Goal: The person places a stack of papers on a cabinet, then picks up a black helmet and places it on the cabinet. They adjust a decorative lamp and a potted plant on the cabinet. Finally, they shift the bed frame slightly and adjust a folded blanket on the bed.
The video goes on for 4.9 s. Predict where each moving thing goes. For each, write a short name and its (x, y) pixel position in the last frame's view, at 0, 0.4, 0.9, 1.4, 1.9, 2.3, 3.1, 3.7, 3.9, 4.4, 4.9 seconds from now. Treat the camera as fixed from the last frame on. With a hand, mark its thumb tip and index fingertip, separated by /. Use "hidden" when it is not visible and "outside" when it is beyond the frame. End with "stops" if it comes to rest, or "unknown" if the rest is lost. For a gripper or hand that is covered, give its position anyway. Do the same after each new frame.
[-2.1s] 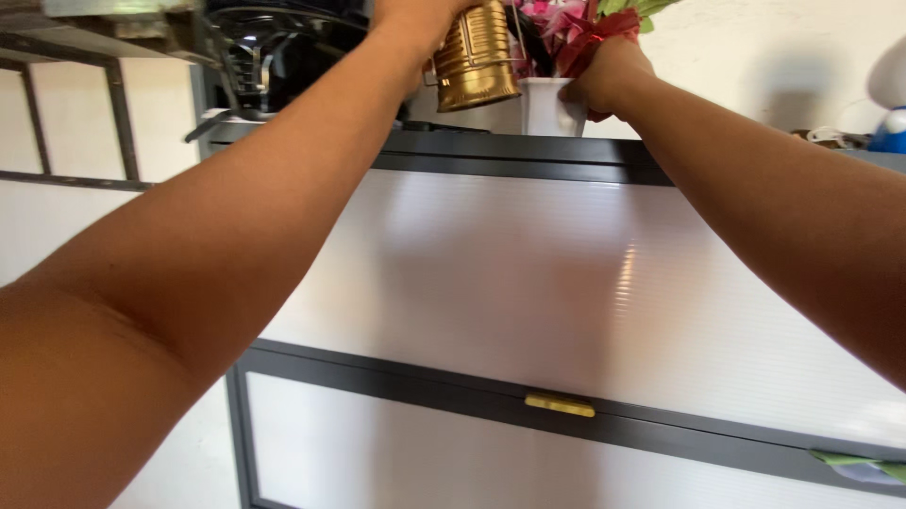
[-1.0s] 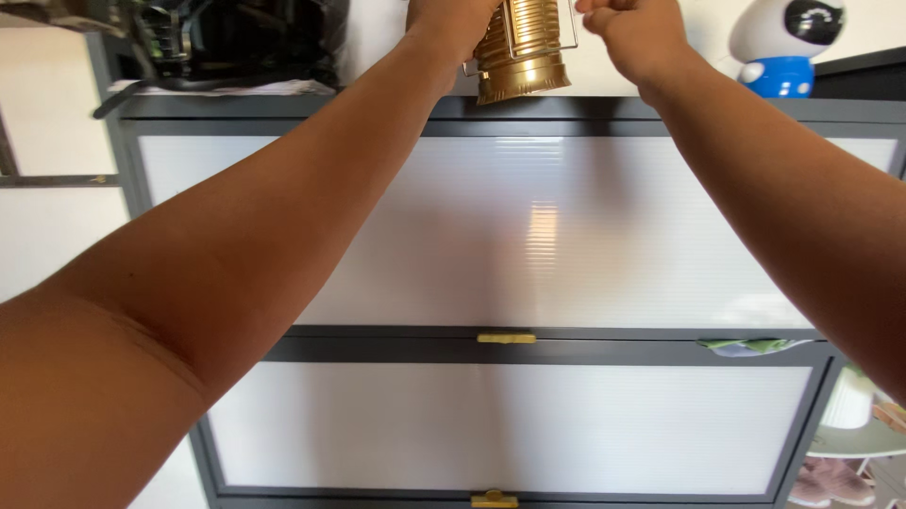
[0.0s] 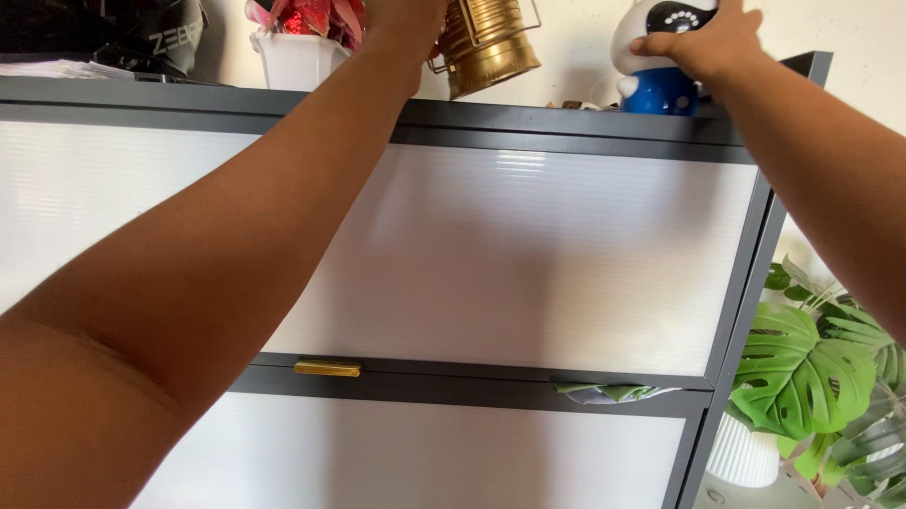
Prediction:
gold camping lantern: (484, 37) (462, 45) (508, 45) (494, 50) (501, 47) (495, 53) (443, 44) stops
blue and white robot figurine: (662, 59) (680, 79) (664, 78) (655, 46) (681, 57) (675, 49) (664, 43) (654, 37) hidden hidden hidden
bunch of brass padlocks and keys: (580, 106) (580, 106) (580, 106) (580, 106) (580, 106) (580, 106) (580, 106) (580, 106) (580, 106) (437, 121) hidden
left hand: (461, 11)/(445, 29) (471, 23)/(457, 40) (533, 1)/(524, 20) (571, 2)/(562, 23) outside/(554, 16) (590, 7)/(577, 24) (532, 49)/(523, 50) (469, 117)/(463, 109) (447, 128)/(433, 124) (430, 131)/(413, 138) (438, 131)/(426, 131)
right hand: (639, 57)/(720, 3) (657, 50)/(723, 12) (666, 57)/(726, 12) (639, 78)/(726, 15) (659, 89)/(791, 14) (653, 77)/outside (598, 12)/(608, 9) (515, 98)/(518, 95) (526, 123)/(533, 122) (512, 140)/(526, 139) (453, 136)/(463, 140)

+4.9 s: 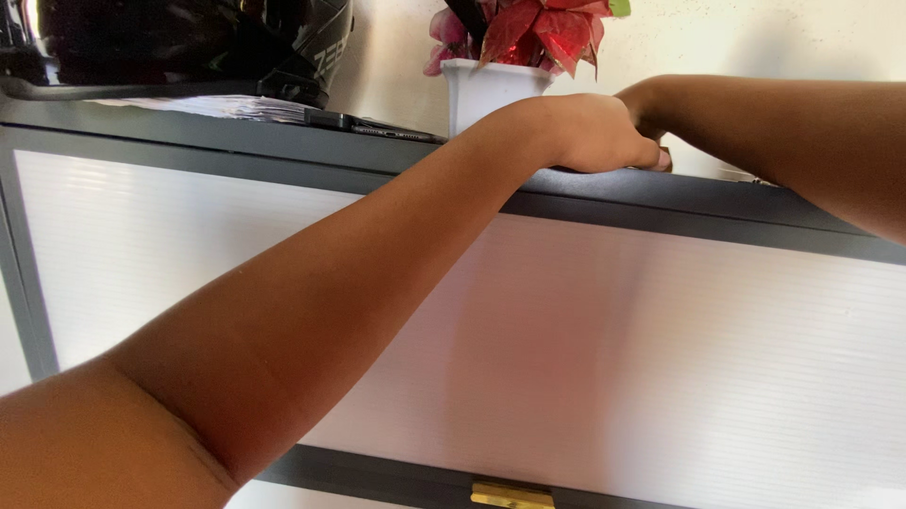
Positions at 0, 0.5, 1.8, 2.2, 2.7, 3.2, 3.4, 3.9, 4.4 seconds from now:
bunch of brass padlocks and keys: hidden hidden (729, 95) (738, 138) (738, 138) (738, 138) (738, 138) (738, 138) (749, 187)
left hand: (658, 162)/(615, 155) (673, 157)/(611, 153) (688, 160)/(612, 144) (686, 149)/(611, 141) (692, 147)/(611, 144) (765, 142)/(745, 104) (832, 117)/(809, 113) (801, 138)/(797, 147) (698, 191)/(634, 196)
right hand: (597, 153)/(603, 157) (756, 120)/(730, 102) (675, 90)/(653, 83) (685, 90)/(665, 87) (703, 107)/(700, 119) (801, 148)/(783, 150) (830, 130)/(812, 129) (891, 195)/(862, 188) (723, 171)/(716, 159)

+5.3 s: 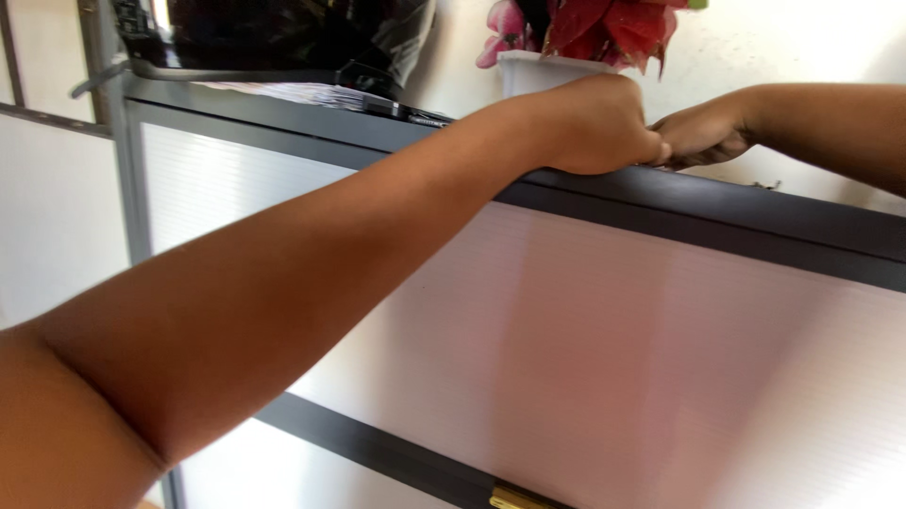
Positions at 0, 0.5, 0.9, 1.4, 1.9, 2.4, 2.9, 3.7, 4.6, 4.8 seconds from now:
white pot with red and pink flowers: (555, 68) (570, 93) (581, 88) (582, 52) (556, 53) (546, 61) (539, 58) (560, 87) (604, 110) (600, 108)
bunch of brass padlocks and keys: (653, 149) (598, 145) (604, 142) (584, 148) hidden hidden hidden (582, 146) (521, 145) (507, 144)
left hand: (662, 154)/(614, 161) (568, 41)/(546, 37) (556, 46)/(527, 35) (630, 85)/(609, 120) (630, 94)/(627, 122) (637, 96)/(626, 125) (620, 107)/(614, 127) (547, 33)/(506, 3) (578, 116)/(552, 75) (568, 110)/(560, 97)
right hand: (631, 152)/(628, 156) (596, 158)/(596, 146) (612, 136)/(603, 131) (768, 169)/(766, 159) (653, 168)/(657, 174) (632, 123)/(620, 140) (699, 154)/(699, 176) (598, 158)/(605, 173) (618, 144)/(602, 141) (620, 145)/(608, 144)

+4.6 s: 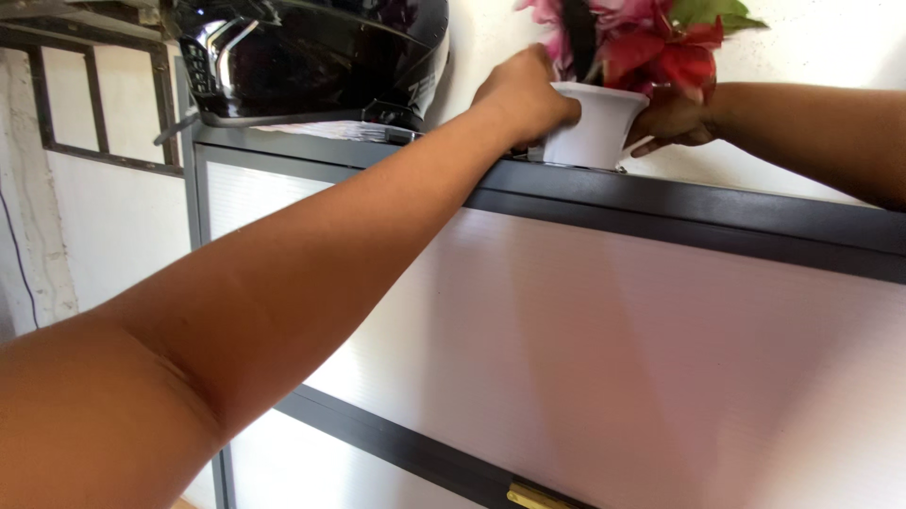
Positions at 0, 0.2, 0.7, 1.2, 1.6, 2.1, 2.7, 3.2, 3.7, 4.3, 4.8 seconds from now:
white pot with red and pink flowers: (595, 107) (590, 107) (570, 98) (587, 37) (576, 47) (580, 62) (566, 71) (556, 70) (617, 49) stops
left hand: (569, 116)/(544, 80) (559, 110)/(552, 99) (530, 104)/(528, 86) (553, 49)/(527, 3) (556, 57)/(523, 17) (546, 75)/(526, 54) (522, 85)/(515, 81) (505, 88)/(504, 80) (686, 88)/(675, 7) outside outside
right hand: (618, 138)/(604, 136) (620, 139)/(610, 139) (668, 146)/(654, 140) (692, 69)/(672, 61) (603, 58)/(595, 72) (614, 73)/(624, 40) (591, 77)/(586, 53) (594, 80)/(599, 50) (760, 51)/(768, 12) outside outside

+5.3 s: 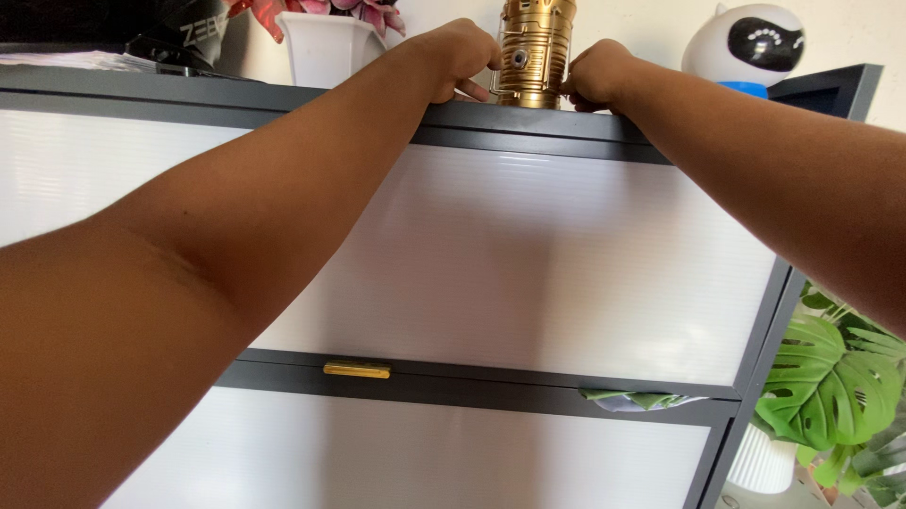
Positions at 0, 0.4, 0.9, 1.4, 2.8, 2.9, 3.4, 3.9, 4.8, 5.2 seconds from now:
gold camping lantern: (534, 51) (518, 53) (563, 51) (460, 85) stops
white pot with red and pink flowers: (334, 40) (334, 40) (334, 40) (334, 40) (334, 40) (334, 40) (323, 68) (304, 73) (231, 82) (231, 82)
blue and white robot figurine: (745, 59) (745, 59) (745, 59) (776, 72) (641, 91) stops
small black stick-shaped device: hidden hidden hidden hidden hidden hidden hidden hidden (185, 89) (124, 60)
left hand: (498, 58)/(496, 60) (489, 57)/(488, 71) (543, 41)/(530, 19) (682, 83)/(679, 59) (375, 15)/(354, 25) (297, 5)/(278, 14) (299, 91)/(289, 94) (289, 79)/(279, 62) (189, 104)/(187, 77) (101, 28)/(96, 54)
right hand: (561, 87)/(564, 80) (553, 74)/(545, 77) (608, 62)/(602, 52) (761, 34)/(809, 24) unknown

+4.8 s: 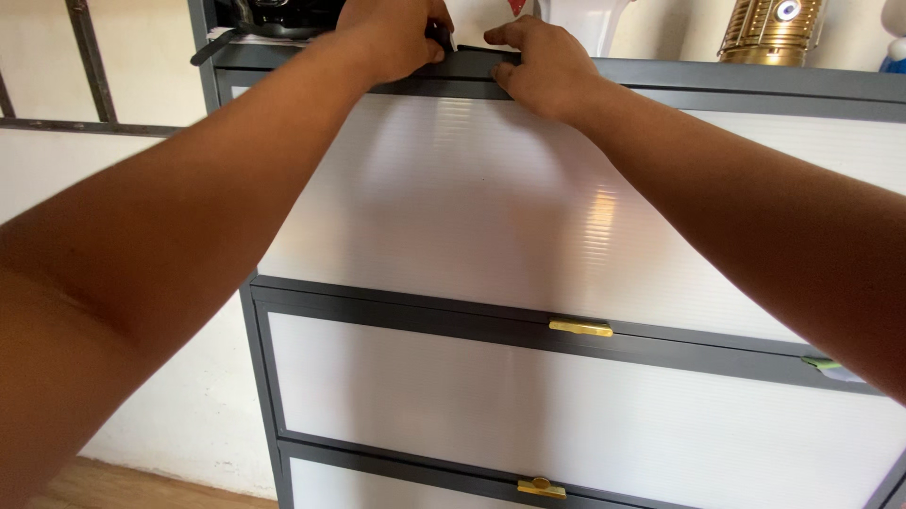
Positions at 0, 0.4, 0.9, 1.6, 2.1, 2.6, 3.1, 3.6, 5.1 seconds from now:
small black stick-shaped device: (442, 38) (440, 10) (812, 7) outside hidden hidden hidden hidden hidden
left hand: (445, 53)/(443, 26) outside/(418, 6) outside outside outside outside (738, 66)/outside (498, 40)/(484, 24) (481, 31)/(475, 36)
right hand: (499, 73)/(493, 37) (500, 38)/outside (799, 21)/outside outside outside outside (783, 89)/(780, 31) (556, 85)/(536, 39) outside/(586, 9)

